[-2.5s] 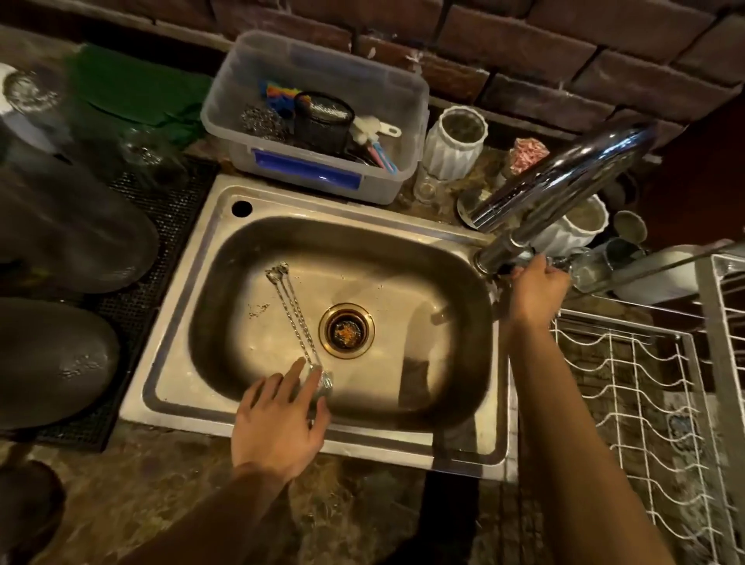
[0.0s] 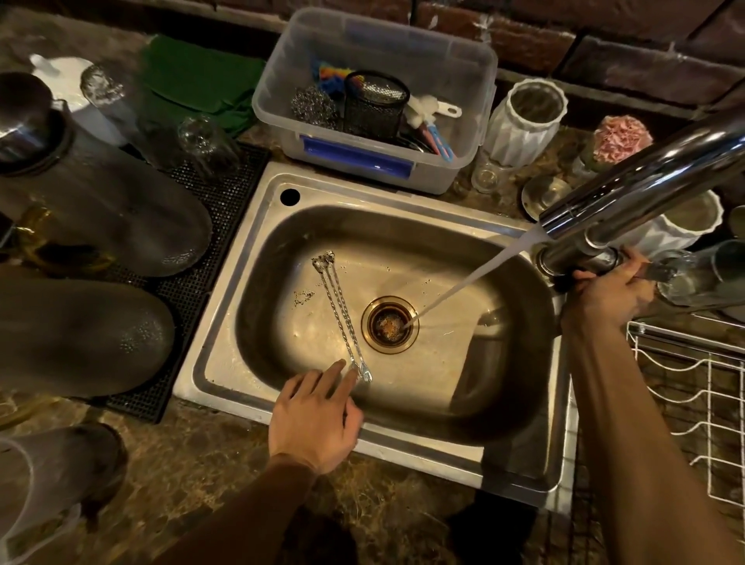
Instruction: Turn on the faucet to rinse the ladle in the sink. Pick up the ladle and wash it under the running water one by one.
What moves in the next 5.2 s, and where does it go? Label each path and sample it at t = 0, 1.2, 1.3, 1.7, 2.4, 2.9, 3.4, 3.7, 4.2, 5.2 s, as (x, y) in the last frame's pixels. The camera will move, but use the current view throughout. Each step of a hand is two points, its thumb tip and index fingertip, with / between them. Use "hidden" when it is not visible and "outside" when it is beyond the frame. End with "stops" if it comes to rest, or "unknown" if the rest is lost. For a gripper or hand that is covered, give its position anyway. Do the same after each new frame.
twisted metal bar spoon: (346, 315) (346, 315) (346, 315) (346, 315) (345, 315) (347, 314) (348, 319) (349, 317) (379, 319) (425, 365)
left hand: (351, 406)/(350, 380) (355, 401)/(357, 368) (355, 400)/(357, 363) (342, 391)/(336, 353) (311, 297)/(323, 293) (316, 302)/(330, 297) (321, 301)/(333, 295) (336, 310)/(347, 300) (376, 311)/(374, 295) (404, 330)/(408, 320)
right hand: (628, 261)/(612, 247) (570, 299)/(576, 277) (539, 320)/(546, 300) (377, 357)/(365, 357) (353, 322)/(344, 327) (340, 318)/(346, 316) (347, 315)/(344, 314) (345, 313)/(334, 320) (370, 320)/(365, 323) (425, 371)/(415, 367)

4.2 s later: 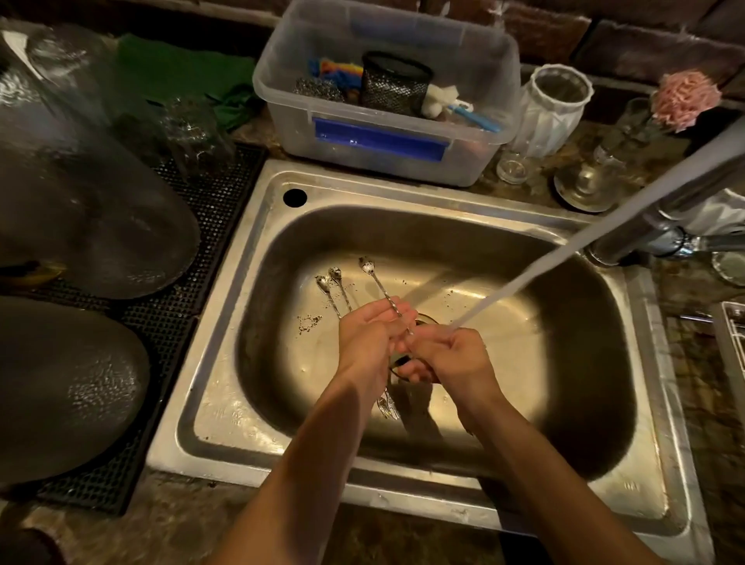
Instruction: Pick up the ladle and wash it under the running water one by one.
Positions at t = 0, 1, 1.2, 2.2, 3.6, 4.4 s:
twisted metal bar spoon: (412, 335) (488, 394) (498, 405) (545, 454) (510, 393) (462, 312)
left hand: (413, 325)/(408, 304) (452, 343)/(454, 330) (457, 344)/(459, 332) (458, 355)/(460, 334) (462, 320)/(460, 309) (450, 287)/(451, 273)
right hand: (406, 336)/(398, 341) (488, 392)/(472, 389) (499, 400)/(487, 423) (543, 452)/(539, 488) (518, 403)/(501, 402) (495, 319)/(455, 329)

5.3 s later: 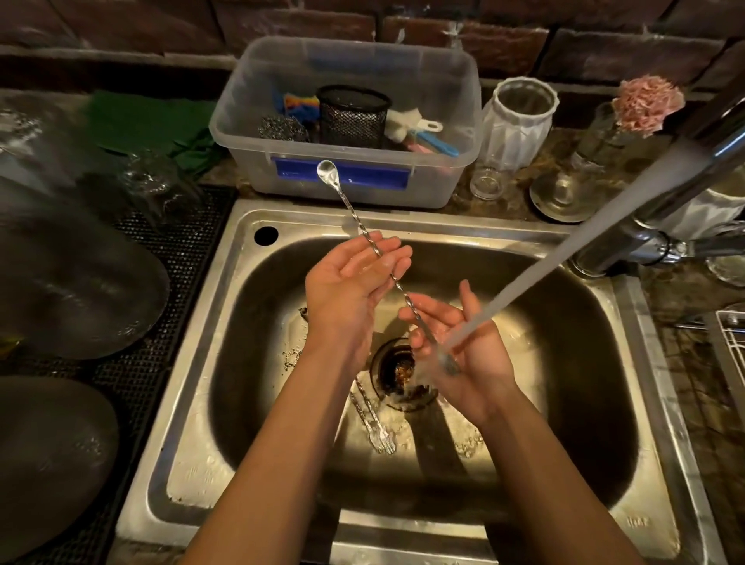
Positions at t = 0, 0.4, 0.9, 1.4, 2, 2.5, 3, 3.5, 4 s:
twisted metal bar spoon: (387, 268) (377, 269) (389, 293) (420, 335) (469, 383) (506, 446) (549, 487) (548, 486) (493, 440)
left hand: (393, 259)/(382, 235) (393, 271)/(378, 247) (398, 292)/(387, 265) (421, 327)/(413, 300) (441, 334)/(451, 325) (419, 338)/(437, 332) (424, 338)/(442, 335) (415, 337)/(436, 329) (441, 352)/(457, 337)
right hand: (458, 280)/(402, 300) (453, 276)/(393, 296) (461, 289)/(403, 316) (465, 328)/(430, 346) (484, 415)/(474, 395) (526, 479)/(508, 445) (569, 532)/(556, 504) (557, 507)/(545, 492) (503, 460)/(495, 448)

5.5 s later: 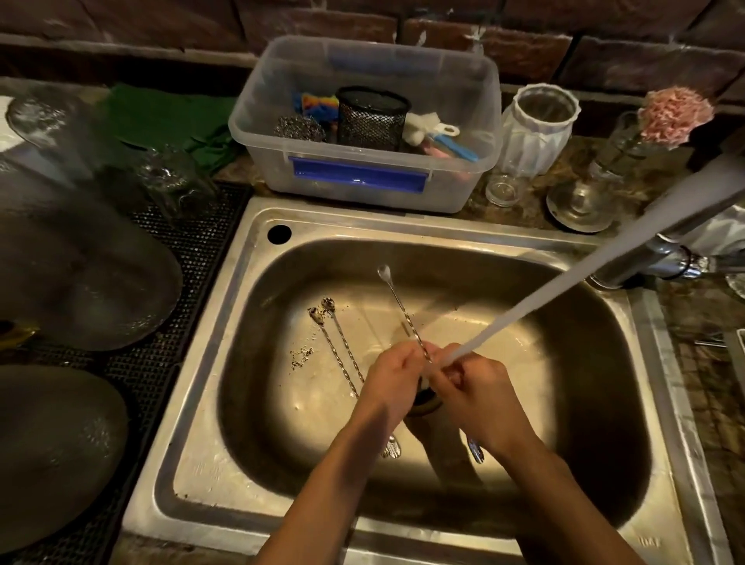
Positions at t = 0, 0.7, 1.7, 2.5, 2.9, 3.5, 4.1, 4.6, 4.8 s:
twisted metal bar spoon: (428, 360) (479, 386) (504, 431) stops
twisted metal bar spoon: (356, 368) (356, 368) (372, 370) (413, 366) (436, 388) (475, 423) (506, 468) (512, 482) (512, 476)
left hand: (422, 350)/(442, 359) (402, 390)/(411, 387) (314, 369)/(327, 353) (416, 359)/(418, 348) (421, 362)/(427, 352) (442, 373)/(448, 366) (449, 391)/(457, 383) (440, 383)/(452, 375) (457, 379)/(465, 370)
right hand: (428, 368)/(421, 360) (483, 393)/(487, 394) (375, 372)/(372, 379) (416, 367)/(408, 390) (439, 387)/(431, 400) (487, 432)/(475, 445) (511, 466)/(500, 491) (512, 483)/(506, 518) (511, 486)/(497, 493)

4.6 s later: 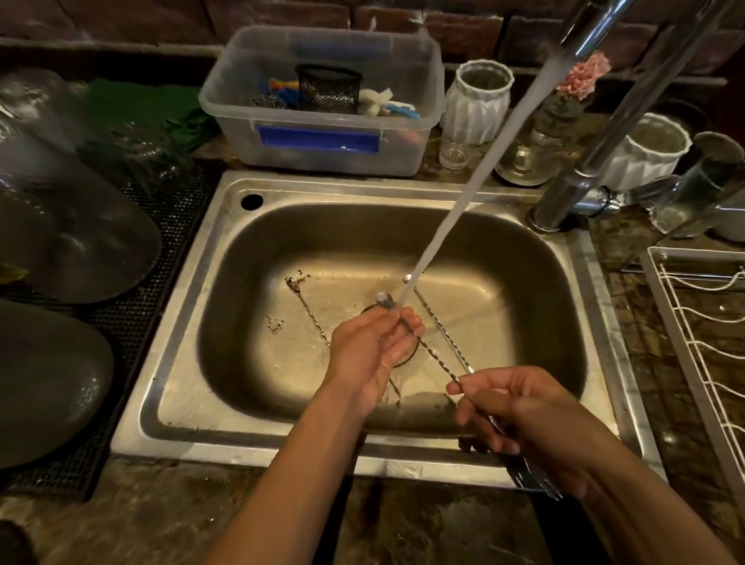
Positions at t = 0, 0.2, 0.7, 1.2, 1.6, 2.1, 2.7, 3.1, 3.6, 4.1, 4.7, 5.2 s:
twisted metal bar spoon: (461, 386) (463, 385) (468, 385) (460, 364) (424, 326) (403, 289) (363, 247) (340, 232) (330, 248) (336, 248) (359, 278) (384, 296)
left hand: (400, 316)/(411, 310) (415, 312)/(422, 306) (417, 313)/(410, 302) (401, 296)/(409, 289) (404, 291)/(405, 284) (403, 274)/(407, 271) (367, 239)/(370, 231) (334, 232)/(338, 217) (320, 246)/(326, 228) (333, 253)/(339, 232) (386, 289)/(373, 268) (393, 297)/(401, 289)
right hand: (462, 386)/(454, 411) (462, 392)/(450, 399) (466, 390)/(460, 402) (468, 378)/(454, 383) (432, 340)/(422, 344) (409, 303)/(397, 312) (421, 237)/(370, 271) (419, 235)/(368, 267) (407, 248)/(355, 282) (420, 246)/(376, 274) (390, 299)/(375, 305) (425, 332)/(402, 323)

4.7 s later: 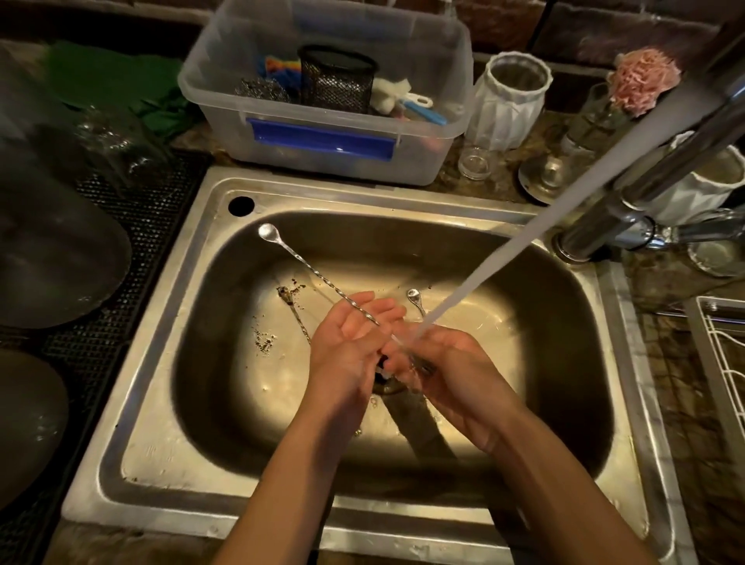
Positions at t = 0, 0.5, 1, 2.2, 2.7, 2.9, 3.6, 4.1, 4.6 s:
twisted metal bar spoon: (364, 315) (392, 374) (493, 443) (443, 441) (432, 378) (432, 376) (359, 379) stops
twisted metal bar spoon: (311, 343) (311, 343) (311, 343) (311, 343) (311, 343) (311, 343) (307, 360) (339, 356) (371, 364)
left hand: (393, 323)/(379, 296) (401, 332)/(409, 322) (402, 347)/(425, 338) (400, 349)/(417, 345) (344, 357)/(360, 347) (335, 364)/(352, 351) (278, 351)/(281, 339) (296, 351)/(303, 345) (364, 338)/(389, 350)
right hand: (398, 336)/(380, 338) (435, 373)/(410, 364) (486, 406)/(461, 399) (445, 385)/(436, 378) (464, 359)/(463, 367) (467, 365)/(465, 373) (309, 355)/(323, 357) (345, 348)/(348, 351) (371, 353)/(362, 368)

